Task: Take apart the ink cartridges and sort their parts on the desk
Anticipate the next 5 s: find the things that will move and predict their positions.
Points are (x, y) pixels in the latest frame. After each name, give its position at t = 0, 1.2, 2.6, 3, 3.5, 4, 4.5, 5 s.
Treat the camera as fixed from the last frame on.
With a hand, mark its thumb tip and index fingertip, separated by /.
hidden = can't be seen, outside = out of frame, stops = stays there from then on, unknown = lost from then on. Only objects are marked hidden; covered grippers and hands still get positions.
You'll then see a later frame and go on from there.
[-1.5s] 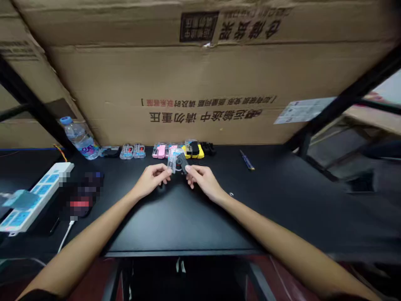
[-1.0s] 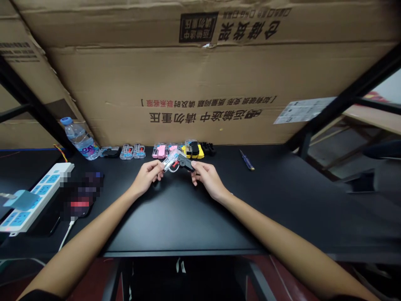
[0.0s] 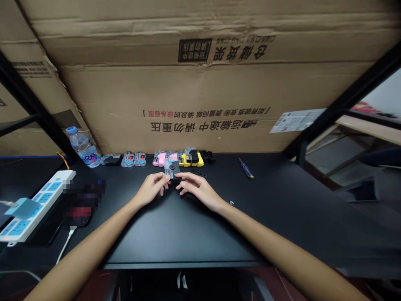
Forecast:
clear and black folding plastic piece: (172, 167) (179, 156) stops
clear plastic body with red and blue parts: (140, 159) (140, 159) (165, 185) (163, 181) (166, 177) stops
black plastic shell: (208, 156) (208, 156) (212, 159) (215, 150) (178, 177) (175, 188) stops
left hand: (172, 175)/(169, 186) (173, 180)/(174, 180) (172, 194)/(172, 191) (171, 190)/(170, 187) (177, 192)/(174, 165) (177, 201)/(176, 179) stops
right hand: (180, 183)/(175, 176) (185, 168)/(183, 161) (211, 163)/(210, 156) (219, 155)/(219, 153) (180, 182)/(186, 182) (202, 168)/(203, 172) (192, 181)/(194, 181) (182, 183)/(183, 183)

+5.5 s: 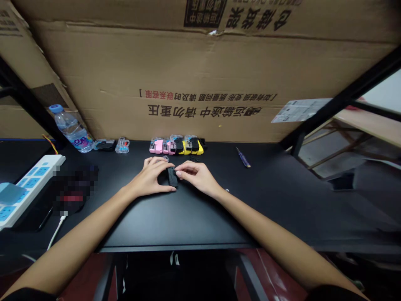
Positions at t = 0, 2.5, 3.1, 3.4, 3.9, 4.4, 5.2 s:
black plastic shell: (172, 177) (174, 174) (173, 175) (174, 174) (174, 169) (169, 164) (170, 173)
left hand: (175, 190)/(176, 168) (101, 179)/(87, 178) (81, 193)/(54, 199) (80, 192)/(56, 189) (174, 159)/(171, 155) (171, 168)/(170, 158) (168, 174)/(174, 171)
right hand: (176, 173)/(175, 171) (176, 170)/(179, 165) (175, 170)/(178, 164) (175, 170)/(178, 164) (178, 166)/(181, 162) (193, 154)/(193, 153) (188, 168)/(183, 168)

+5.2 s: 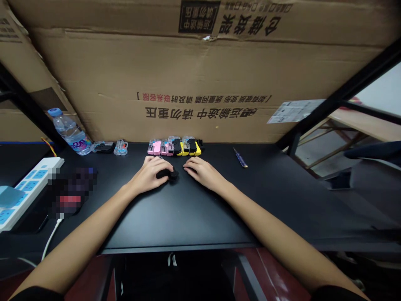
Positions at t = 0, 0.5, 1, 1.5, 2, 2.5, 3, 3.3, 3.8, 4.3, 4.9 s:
black plastic shell: (168, 174) (165, 172) (154, 151) (152, 152) (164, 161) (172, 166) (172, 167) (172, 167) (170, 162) (172, 165) (170, 161)
left hand: (166, 175)/(172, 172) (170, 173)/(170, 168) (159, 154)/(153, 151) (159, 154)/(152, 151) (166, 165)/(165, 160) (164, 168)/(170, 169) (164, 168)/(171, 169) (166, 169)/(172, 171) (172, 166)/(168, 150) (173, 170)/(174, 157) (169, 166)/(166, 158)
right hand: (186, 169)/(181, 169) (184, 170)/(178, 167) (170, 177)/(162, 167) (172, 177)/(167, 172) (177, 174)/(173, 174) (177, 165)/(174, 162) (176, 168)/(175, 164) (176, 168)/(178, 160) (176, 168)/(174, 161) (182, 159)/(175, 163) (180, 168)/(172, 167)

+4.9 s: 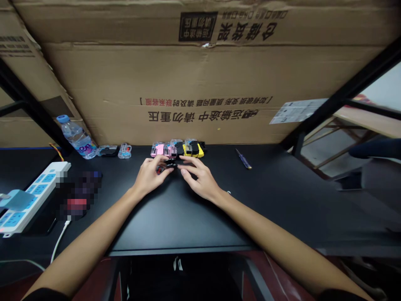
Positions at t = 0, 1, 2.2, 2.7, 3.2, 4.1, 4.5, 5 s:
clear plastic body with red and blue parts: hidden (161, 173) (171, 160) (171, 161) (170, 160) (169, 160) (170, 163) (171, 163)
black plastic shell: (173, 164) (184, 168) (185, 164) (184, 166) (184, 165) (185, 165) (185, 167) (182, 167)
left hand: (172, 169)/(169, 161) (167, 177)/(155, 172) (175, 168)/(173, 165) (178, 172)/(174, 171) (174, 168)/(173, 166) (173, 167)/(172, 165) (175, 169)/(172, 167) (176, 171)/(174, 170)
right hand: (183, 170)/(176, 169) (186, 161)/(186, 155) (181, 170)/(179, 165) (179, 171)/(182, 172) (180, 171)/(178, 164) (179, 171)/(179, 166) (179, 174)/(178, 169) (178, 172)/(182, 174)

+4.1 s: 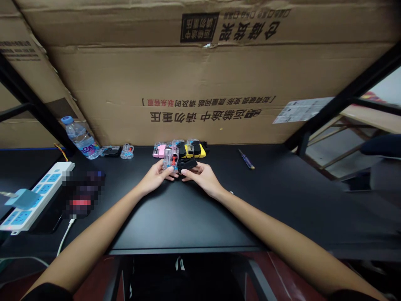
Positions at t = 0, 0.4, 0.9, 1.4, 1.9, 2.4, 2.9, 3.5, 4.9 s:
left hand: (175, 167)/(174, 165) (177, 169)/(175, 167) (178, 171)/(176, 170) (178, 170)/(176, 168) (177, 171)/(176, 166) (179, 174)/(177, 171) (180, 174)/(178, 172) (175, 169)/(174, 164) (178, 174)/(175, 165)
right hand: (181, 172)/(181, 166) (181, 174)/(180, 169) (180, 172)/(184, 174) (182, 170)/(184, 171) (180, 173)/(179, 168) (181, 172)/(186, 175) (181, 170)/(187, 174) (183, 169)/(183, 161) (179, 177)/(180, 166)

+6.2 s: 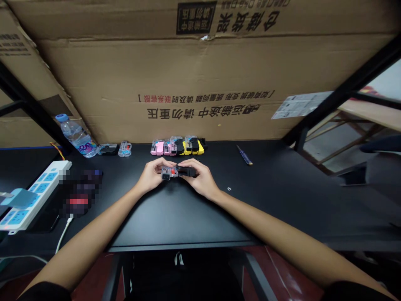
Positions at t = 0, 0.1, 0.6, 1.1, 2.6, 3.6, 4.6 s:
clear plastic body with red and blue parts: (170, 171) (168, 169) (171, 159) (171, 160) (176, 164) (173, 157) (173, 155)
black plastic shell: (187, 171) (188, 170) (186, 162) (185, 165) (186, 166) (180, 160) (180, 159)
left hand: (176, 176)/(171, 169) (176, 173)/(171, 165) (174, 167)/(174, 161) (173, 167)/(173, 154) (175, 170)/(178, 160) (173, 165)/(170, 165) (178, 171)/(171, 179)
right hand: (179, 175)/(179, 168) (179, 173)/(180, 165) (183, 165)/(183, 161) (181, 167)/(182, 165) (179, 171)/(180, 167) (183, 164)/(185, 167) (179, 166)/(187, 178)

